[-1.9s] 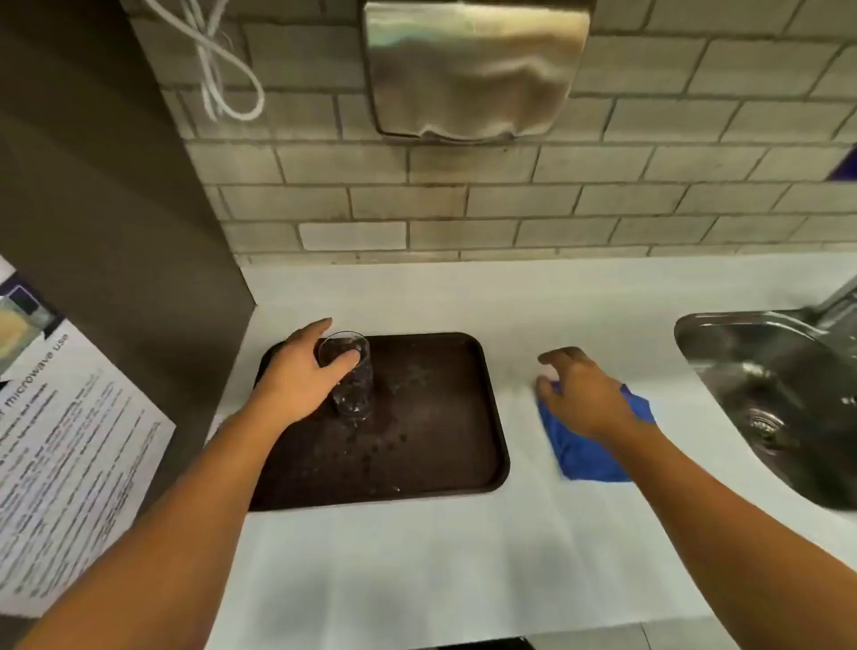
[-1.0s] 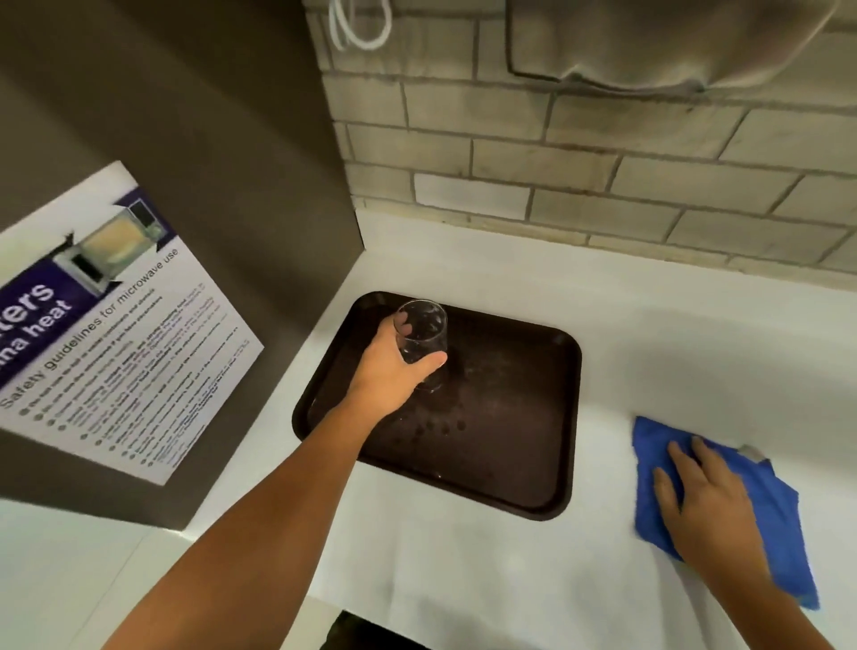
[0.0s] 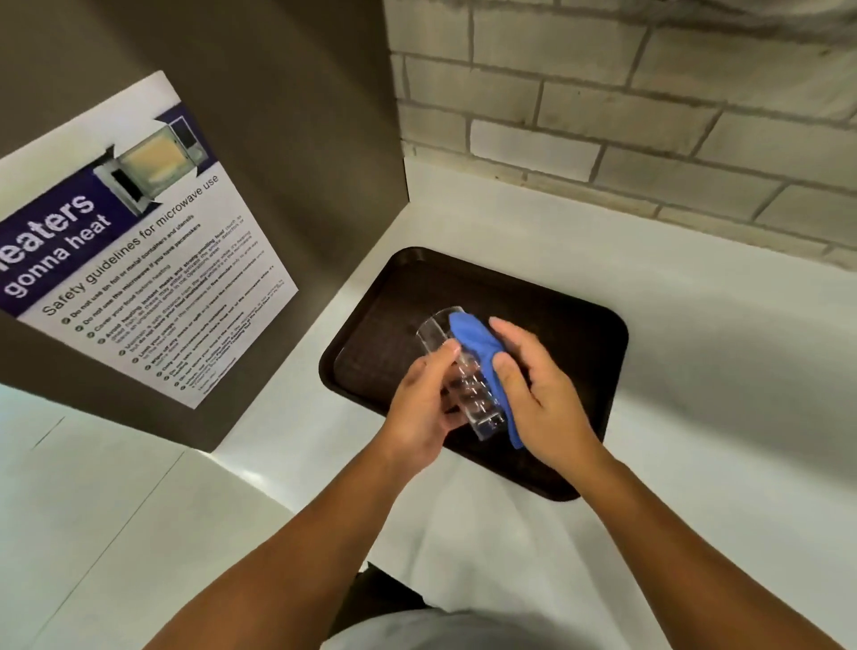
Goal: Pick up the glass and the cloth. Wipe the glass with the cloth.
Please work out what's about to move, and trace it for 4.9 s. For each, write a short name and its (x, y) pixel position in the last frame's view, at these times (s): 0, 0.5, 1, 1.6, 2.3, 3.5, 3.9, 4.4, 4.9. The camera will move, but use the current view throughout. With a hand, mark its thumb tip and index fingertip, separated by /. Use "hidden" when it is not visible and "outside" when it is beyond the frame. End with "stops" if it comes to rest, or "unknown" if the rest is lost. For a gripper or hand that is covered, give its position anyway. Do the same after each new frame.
clear drinking glass: (463, 375) (452, 372) (464, 357) (468, 346) (473, 331) (491, 329) (496, 328) (500, 332) (501, 342)
blue cloth: (490, 369) (478, 378) (493, 365) (502, 360) (503, 351) (524, 345) (528, 346) (527, 354) (514, 357)
left hand: (457, 346)/(468, 350) (448, 335)/(462, 344) (466, 318)/(474, 327) (474, 305)/(480, 309) (476, 290)/(493, 301) (514, 298)/(508, 306) (516, 302)/(514, 309) (505, 297)/(542, 324) (503, 300)/(540, 321)
right hand: (502, 356)/(491, 323) (484, 373)/(482, 334) (500, 354)/(502, 315) (511, 339)/(511, 294) (517, 339)/(521, 292) (531, 333)/(533, 286) (536, 338)/(538, 292) (532, 362)/(528, 317) (525, 359)/(515, 311)

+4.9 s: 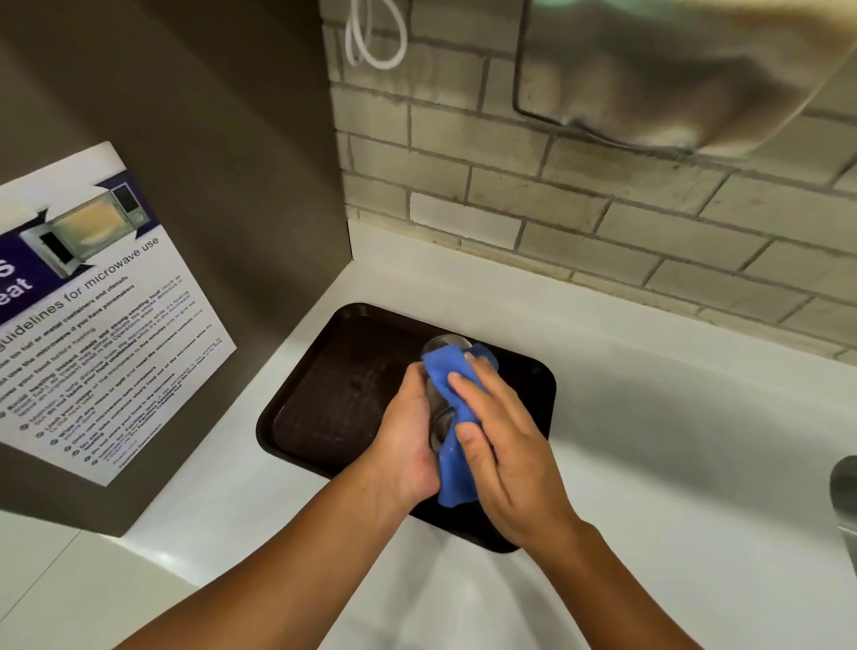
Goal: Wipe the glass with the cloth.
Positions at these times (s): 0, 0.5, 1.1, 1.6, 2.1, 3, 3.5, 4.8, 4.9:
clear drinking glass: (443, 398) (454, 399) (444, 400) (434, 396) (463, 373) (456, 362) (443, 352) (439, 397) (432, 404)
blue cloth: (455, 413) (467, 458) (473, 403) (462, 395) (487, 397) (467, 434) (461, 455) (467, 383) (448, 378)
left hand: (443, 358)/(477, 377) (479, 377)/(458, 358) (462, 377)/(458, 365) (427, 363)/(455, 374) (501, 343)/(465, 351) (471, 344)/(436, 337) (460, 353)/(417, 320) (440, 345)/(478, 374) (442, 345)/(478, 372)
right hand: (465, 414)/(455, 369) (494, 380)/(455, 386) (478, 383)/(482, 343) (452, 410)/(444, 363) (489, 368)/(501, 318) (487, 364)/(452, 371) (478, 371)/(435, 376) (471, 369)/(460, 330) (459, 382)/(443, 341)

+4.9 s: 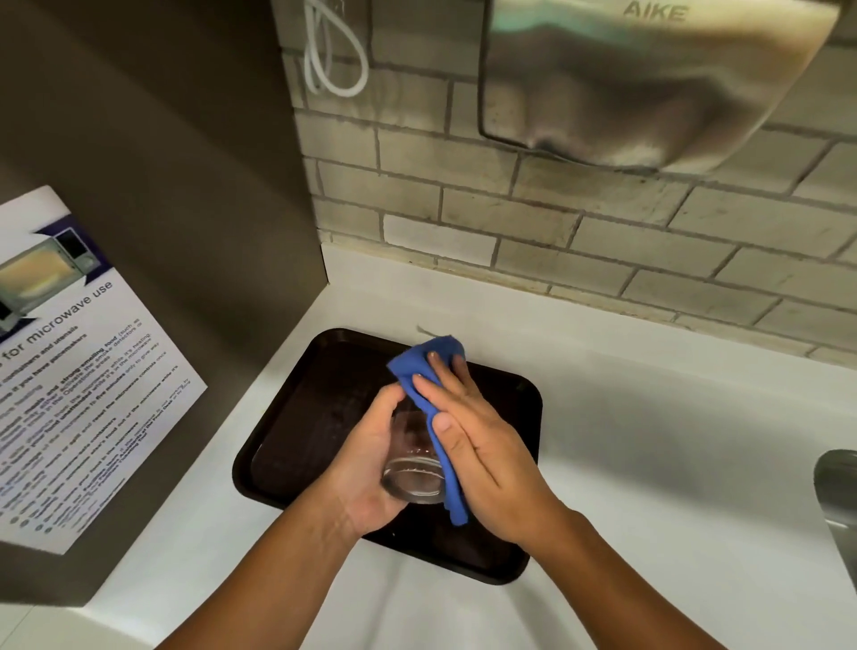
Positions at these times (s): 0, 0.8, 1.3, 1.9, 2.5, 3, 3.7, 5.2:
clear drinking glass: (416, 437) (411, 427) (415, 422) (421, 402) (423, 400) (421, 402) (414, 412) (438, 424)
blue cloth: (431, 409) (435, 416) (441, 449) (442, 470) (452, 457) (457, 421) (418, 408) (461, 408)
left hand: (423, 374)/(462, 399) (403, 381)/(441, 413) (406, 384)/(431, 404) (439, 363)/(442, 388) (422, 367)/(436, 383) (399, 371)/(427, 382) (393, 383)/(440, 398) (430, 382)/(431, 389)
right hand: (442, 413)/(424, 370) (434, 403)/(439, 352) (443, 404)/(443, 368) (453, 400)/(432, 393) (465, 405)/(438, 399) (468, 408)/(457, 366) (453, 461)/(415, 418) (461, 392)/(452, 344)

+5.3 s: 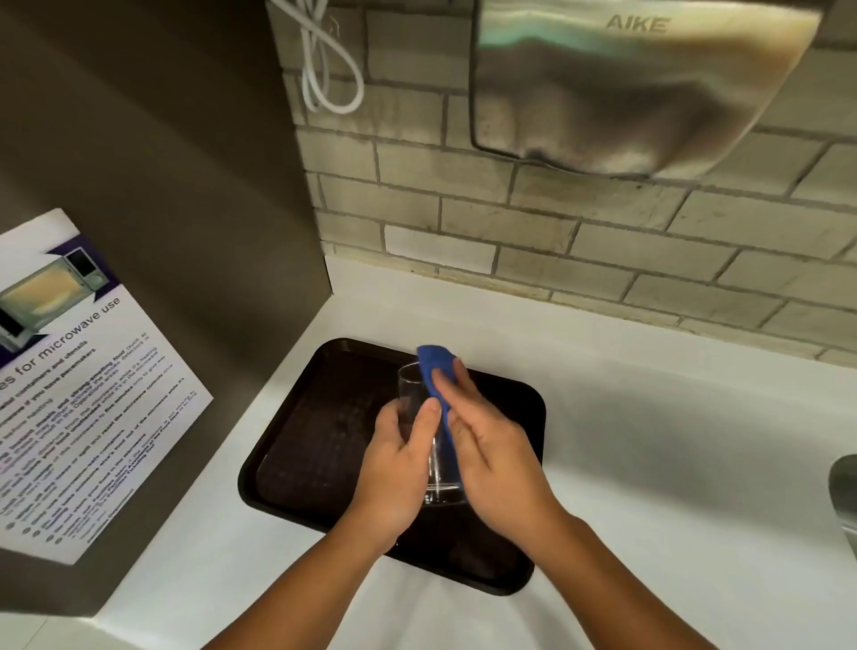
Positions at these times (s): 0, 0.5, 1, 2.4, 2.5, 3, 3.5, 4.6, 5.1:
clear drinking glass: (431, 434) (430, 428) (421, 429) (445, 413) (448, 413) (447, 416) (443, 414) (414, 386) (419, 385)
blue cloth: (442, 399) (460, 423) (460, 437) (471, 458) (471, 451) (466, 461) (458, 455) (446, 454) (439, 490)
left hand: (428, 395)/(427, 396) (416, 394)/(427, 399) (406, 387)/(439, 401) (435, 379)/(437, 386) (437, 372)/(432, 383) (476, 412)/(418, 388) (446, 404)/(433, 386) (400, 357)/(428, 366) (451, 399)/(406, 345)
right hand: (450, 414)/(431, 364) (473, 402)/(461, 360) (466, 414)/(457, 375) (483, 390)/(461, 387) (480, 394)/(458, 395) (475, 394)/(459, 379) (472, 387)/(452, 381) (462, 392)/(447, 371) (448, 409)/(419, 419)

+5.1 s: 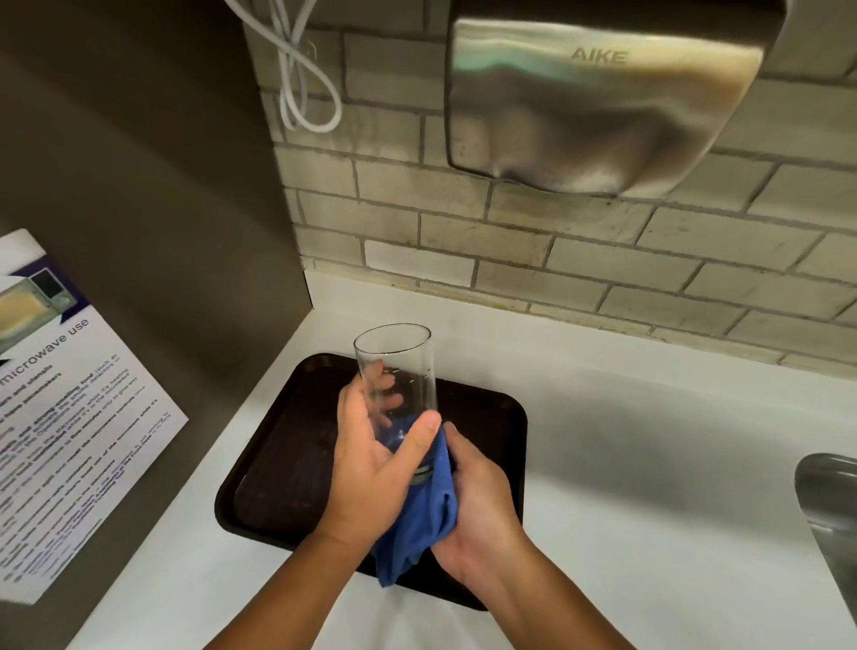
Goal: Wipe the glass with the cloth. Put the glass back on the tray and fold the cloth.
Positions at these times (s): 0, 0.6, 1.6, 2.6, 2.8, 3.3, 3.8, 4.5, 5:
clear drinking glass: (400, 402) (402, 410) (421, 425) (373, 403) (372, 413) stops
blue cloth: (423, 507) (438, 444) (450, 473) (456, 494) (457, 490) (454, 482) (450, 466) (485, 492) (610, 545)
left hand: (433, 415)/(387, 361) (403, 391)/(435, 400) (445, 393)/(437, 419) (396, 419)/(363, 386) (397, 435)/(364, 398) (343, 469)/(334, 445) (415, 451)/(434, 437) (447, 438)/(438, 448) (555, 492)/(551, 491)
right hand: (430, 424)/(402, 435) (446, 406)/(440, 366) (440, 399)/(429, 391) (460, 474)/(447, 435) (464, 478)/(447, 431) (462, 442)/(450, 421) (471, 432)/(462, 405) (554, 469)/(553, 474) (666, 507)/(663, 507)

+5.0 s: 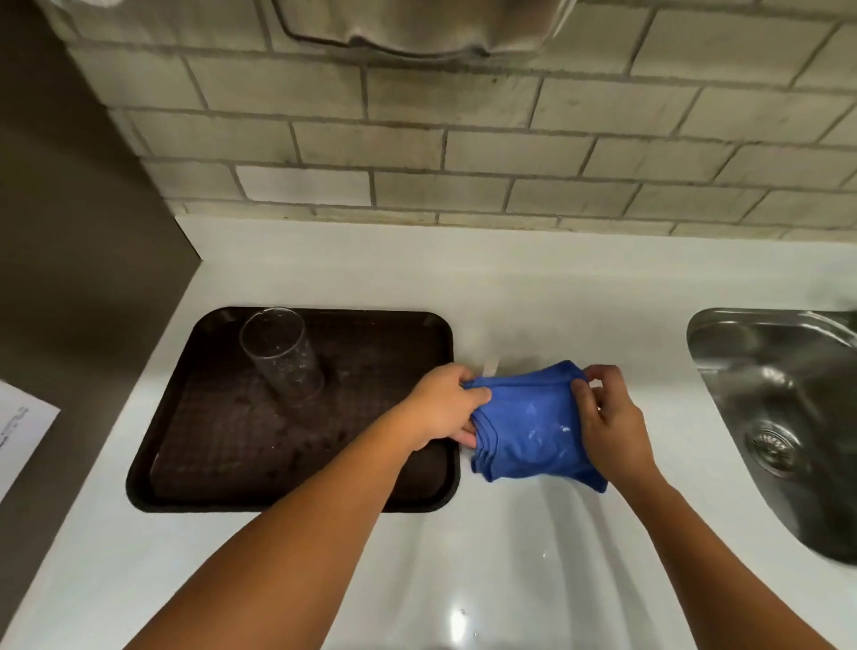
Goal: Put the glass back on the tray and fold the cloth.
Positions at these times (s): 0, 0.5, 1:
blue cloth: (536, 426) (530, 419) (523, 413)
left hand: (483, 392)/(480, 392) (513, 419)/(511, 385) (535, 463)/(512, 386)
right hand: (580, 381)/(577, 381) (562, 400)/(560, 380) (529, 424)/(545, 384)

